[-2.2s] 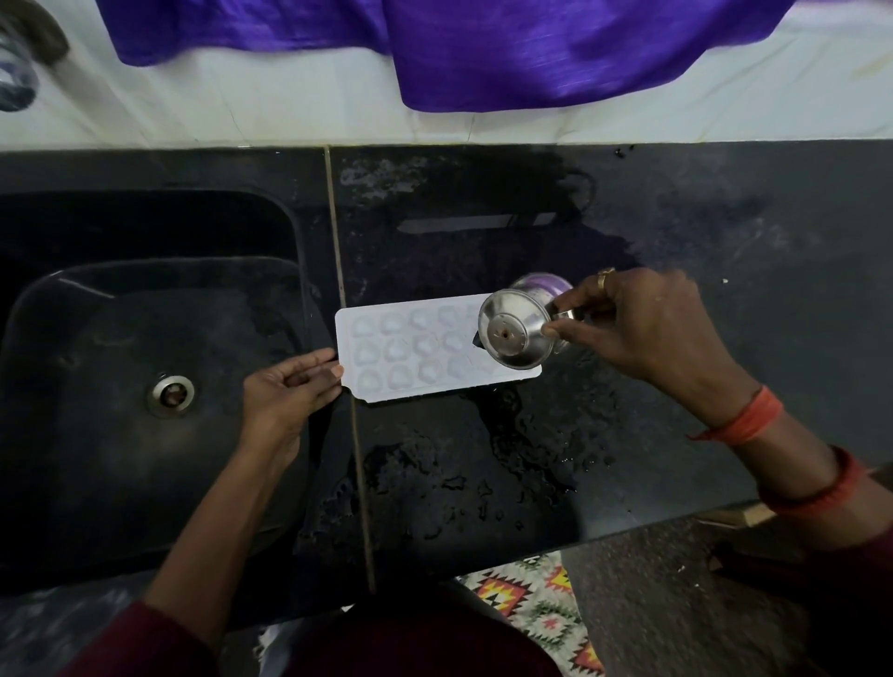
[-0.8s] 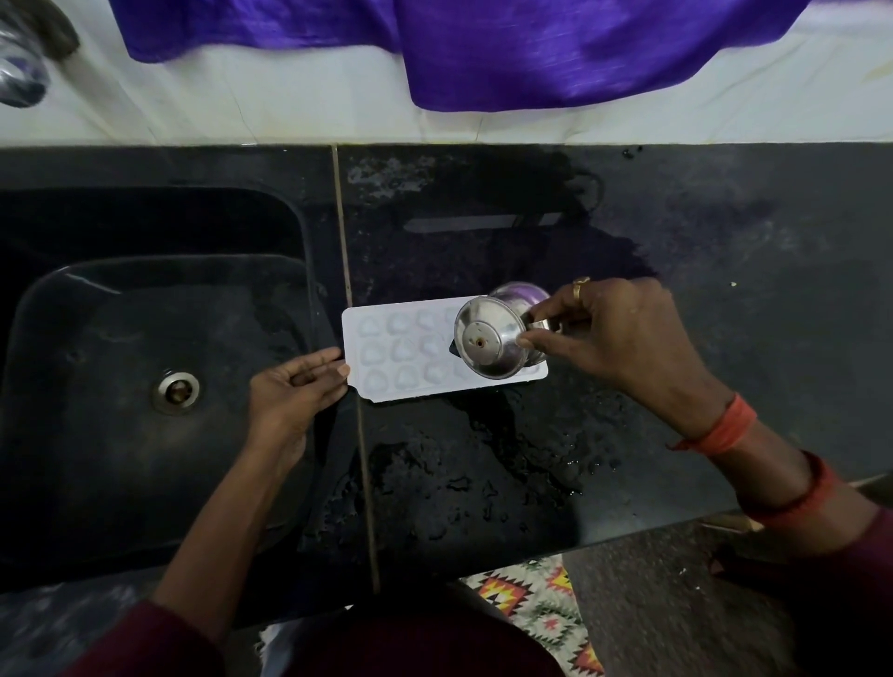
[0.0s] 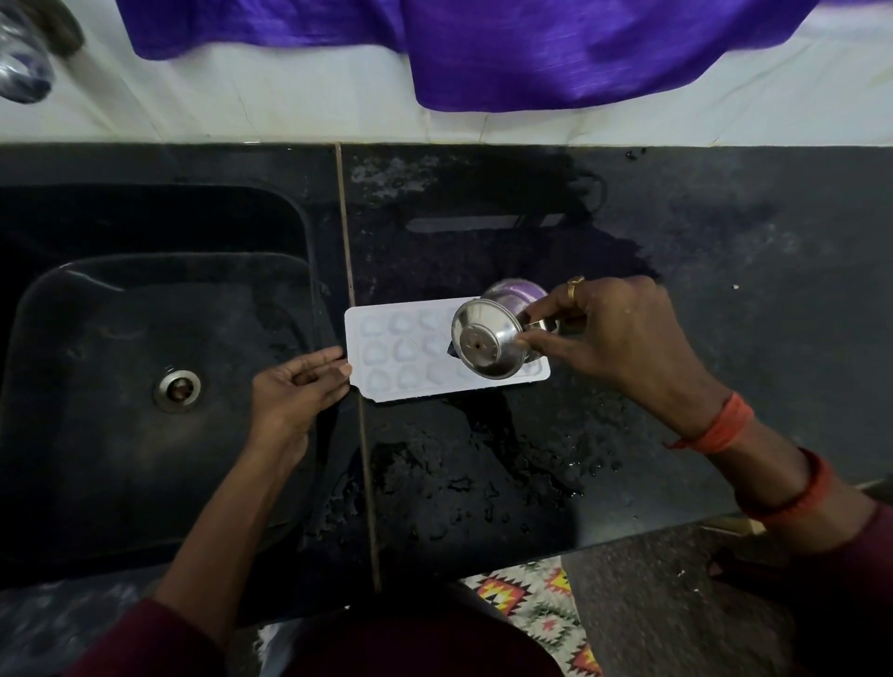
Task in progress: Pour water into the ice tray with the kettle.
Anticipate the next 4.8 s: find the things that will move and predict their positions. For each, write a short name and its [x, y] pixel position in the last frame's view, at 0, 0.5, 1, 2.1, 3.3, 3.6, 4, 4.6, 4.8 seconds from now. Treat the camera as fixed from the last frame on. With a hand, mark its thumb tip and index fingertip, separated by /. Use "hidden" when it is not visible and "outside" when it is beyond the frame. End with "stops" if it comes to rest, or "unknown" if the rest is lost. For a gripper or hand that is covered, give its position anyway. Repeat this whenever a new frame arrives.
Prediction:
small steel kettle with purple band: [498, 328] [499, 327] [500, 327] [496, 316] [489, 304] stops
right hand: [516, 334]/[525, 317] [513, 338]/[526, 319] [517, 337]/[527, 318] [513, 318]/[529, 303] [502, 313]/[518, 294] stops

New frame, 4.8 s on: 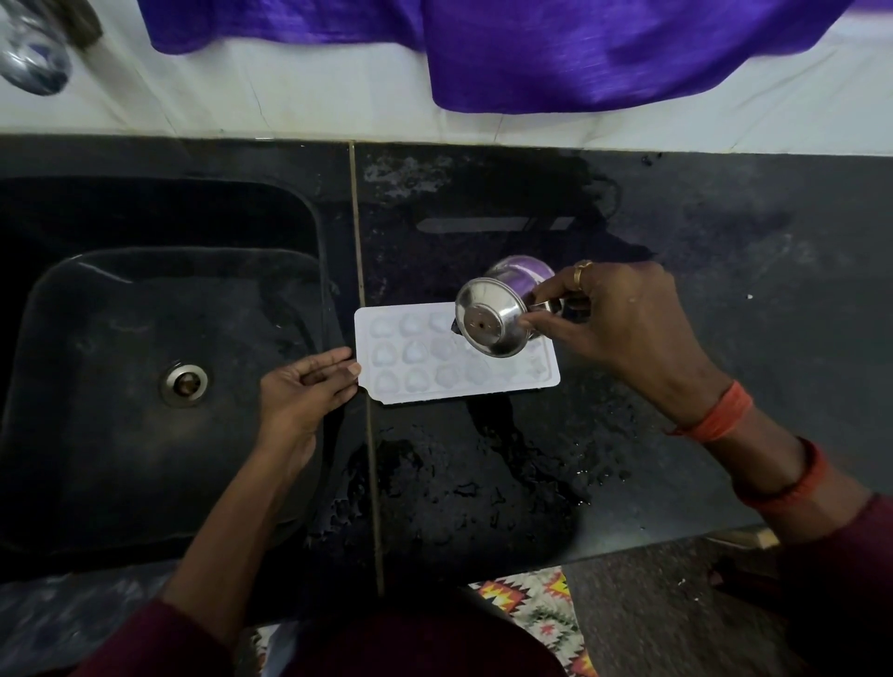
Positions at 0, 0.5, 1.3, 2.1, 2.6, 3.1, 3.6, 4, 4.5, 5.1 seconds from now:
small steel kettle with purple band: [504, 306] [505, 305] [497, 285] [495, 281] [495, 278] [497, 275] stops
right hand: [519, 317]/[535, 300] [525, 306]/[540, 291] [515, 291]/[532, 271] [513, 285]/[526, 265] [514, 283]/[527, 264] [516, 282]/[527, 263] [519, 283]/[532, 264] [520, 284]/[532, 266] [518, 285]/[531, 267] [517, 277]/[529, 257]

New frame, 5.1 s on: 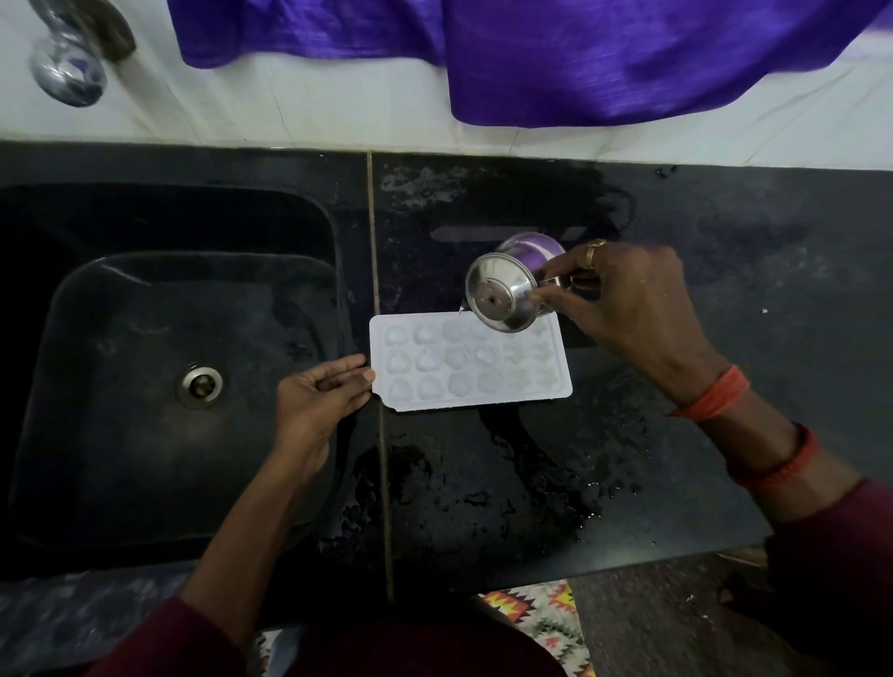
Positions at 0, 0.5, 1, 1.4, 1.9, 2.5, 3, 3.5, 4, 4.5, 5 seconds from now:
small steel kettle with purple band: [513, 282] [492, 282] [486, 278] [484, 275] [480, 273] [482, 273] [484, 273] [486, 276] [489, 288] [484, 306] [481, 313]
right hand: [533, 289]/[546, 269] [511, 288]/[524, 269] [507, 291]/[516, 271] [506, 288]/[516, 267] [503, 288]/[512, 268] [504, 287]/[512, 269] [506, 289]/[517, 268] [512, 287]/[521, 269] [517, 301]/[526, 279] [508, 328]/[519, 313] [503, 336]/[515, 323]

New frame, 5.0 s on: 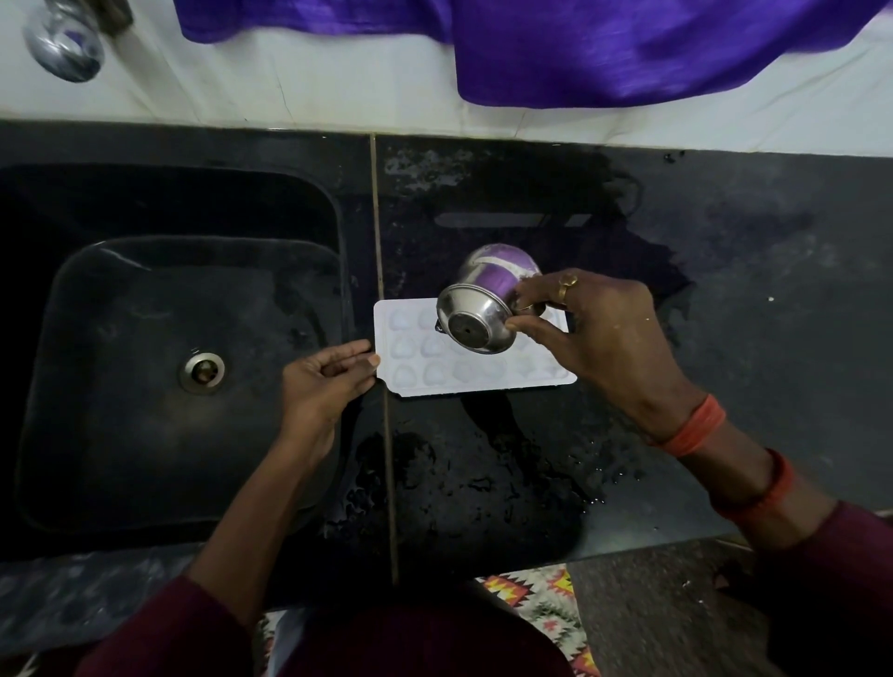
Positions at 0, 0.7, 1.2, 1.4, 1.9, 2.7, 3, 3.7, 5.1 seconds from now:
small steel kettle with purple band: [488, 297] [492, 296] [492, 298] [493, 297] [494, 297] [485, 323] [487, 324] [490, 320] [472, 315]
right hand: [510, 320]/[522, 308] [515, 319]/[526, 307] [514, 323]/[527, 309] [516, 322]/[527, 309] [519, 318]/[530, 304] [515, 350]/[525, 340] [515, 353]/[524, 342] [520, 353]/[531, 343] [504, 339]/[518, 333]

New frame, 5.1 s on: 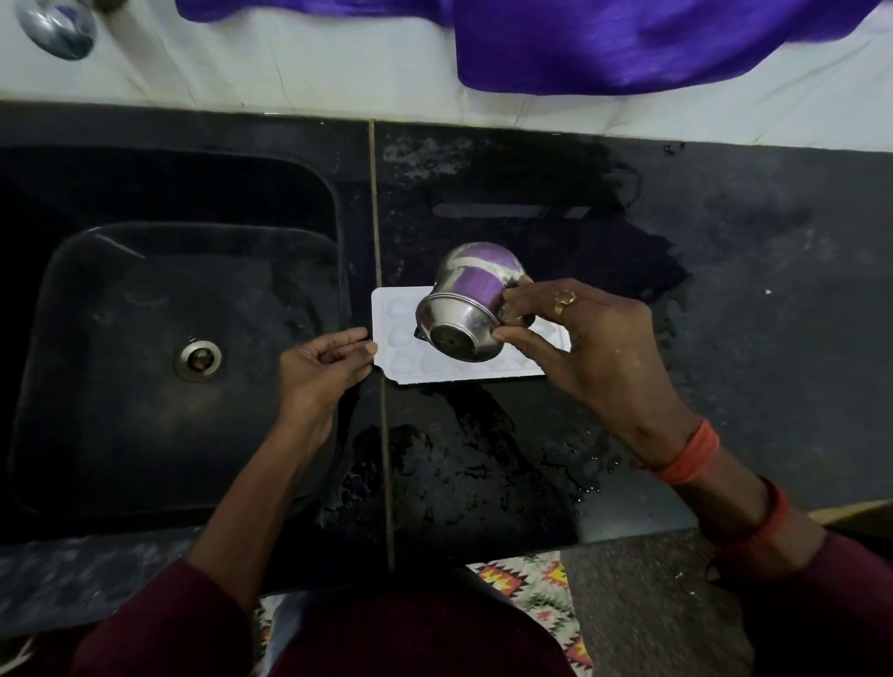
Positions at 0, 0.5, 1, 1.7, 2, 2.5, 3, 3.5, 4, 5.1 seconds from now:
small steel kettle with purple band: [470, 300] [452, 302] [453, 304] [453, 306] [454, 308] [451, 280] [451, 271] [449, 268] [453, 269] [460, 272]
right hand: [502, 324]/[516, 318] [482, 334]/[491, 326] [483, 338]/[490, 328] [482, 341]/[489, 331] [482, 331]/[493, 322] [482, 309]/[496, 296] [482, 302]/[492, 288] [479, 301]/[489, 288] [482, 302]/[494, 289] [490, 298]/[503, 282]

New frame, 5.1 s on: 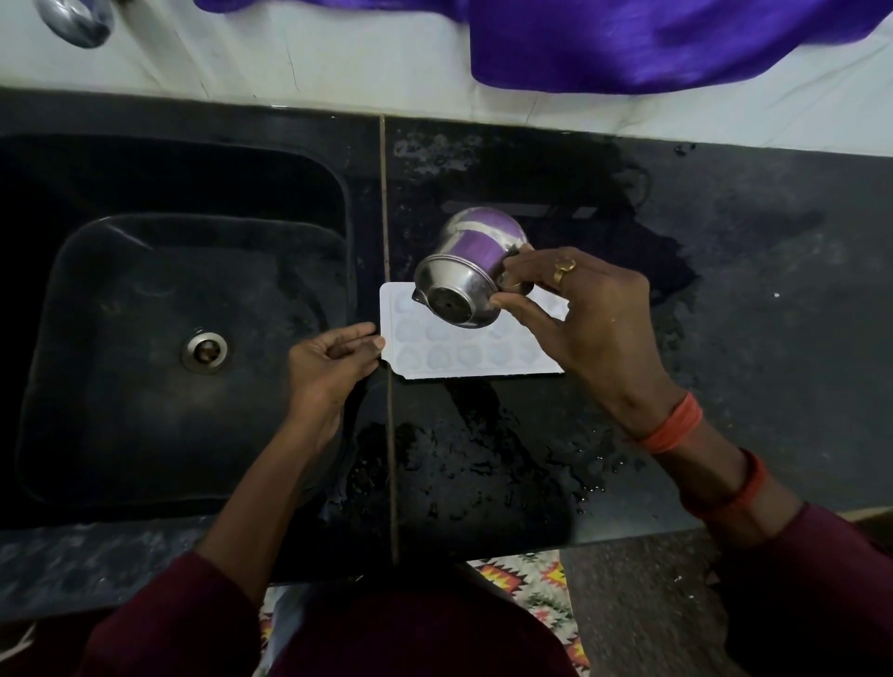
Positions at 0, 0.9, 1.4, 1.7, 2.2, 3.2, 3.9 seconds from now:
small steel kettle with purple band: [472, 267] [462, 227] [458, 222] [459, 223] [462, 229] [464, 239] [475, 213]
right hand: [501, 294]/[514, 277] [489, 262]/[504, 247] [486, 260]/[499, 241] [487, 260]/[500, 245] [490, 266]/[502, 251] [490, 265]/[503, 248] [510, 215]/[518, 224]

